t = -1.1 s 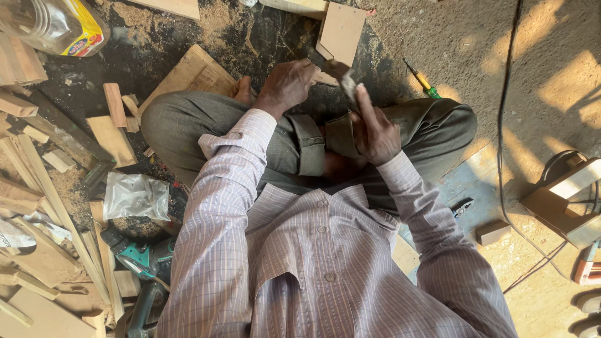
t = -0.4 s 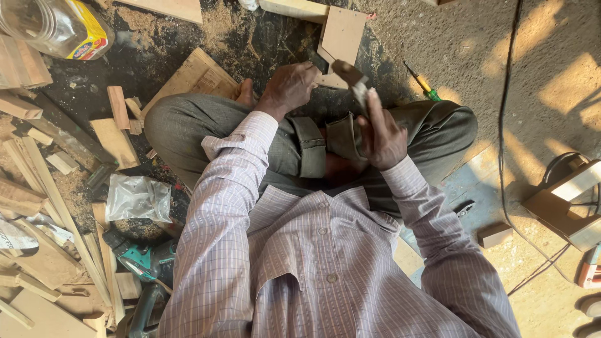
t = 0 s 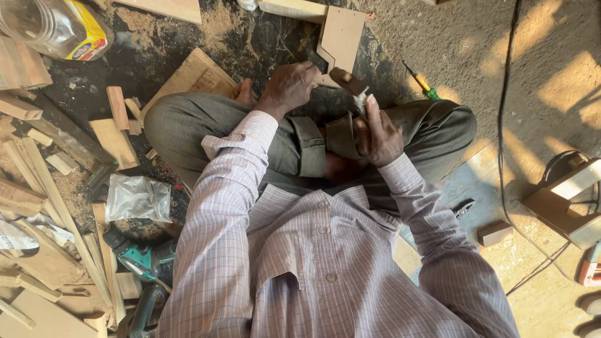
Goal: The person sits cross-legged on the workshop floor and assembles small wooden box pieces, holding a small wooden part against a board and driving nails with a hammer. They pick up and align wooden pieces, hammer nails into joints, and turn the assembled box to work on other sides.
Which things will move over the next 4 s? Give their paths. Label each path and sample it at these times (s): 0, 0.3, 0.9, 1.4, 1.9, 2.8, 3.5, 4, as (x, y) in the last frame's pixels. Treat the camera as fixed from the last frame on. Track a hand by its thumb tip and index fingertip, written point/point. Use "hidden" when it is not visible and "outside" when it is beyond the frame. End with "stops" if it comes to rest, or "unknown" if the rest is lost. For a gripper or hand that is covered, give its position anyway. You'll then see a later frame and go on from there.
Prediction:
hammer with wooden handle: (360, 98) (346, 95) (344, 97) (391, 92) (374, 94) (384, 99) stops
small wooden box assembly with long back board: (336, 42) (336, 43) (336, 42) (317, 65) (308, 84) (315, 81) (314, 85) (302, 57)
left hand: (311, 83)/(311, 77) (311, 83)/(309, 77) (315, 76)/(313, 74) (323, 57)/(320, 52) (317, 114)/(293, 71) (322, 123)/(305, 75) (319, 118)/(311, 76) (301, 99)/(319, 74)
right hand: (352, 120)/(355, 91) (351, 120)/(355, 91) (354, 121)/(354, 92) (390, 109)/(402, 93) (369, 103)/(383, 93) (337, 117)/(351, 83) (327, 128)/(344, 93) (314, 99)/(324, 101)

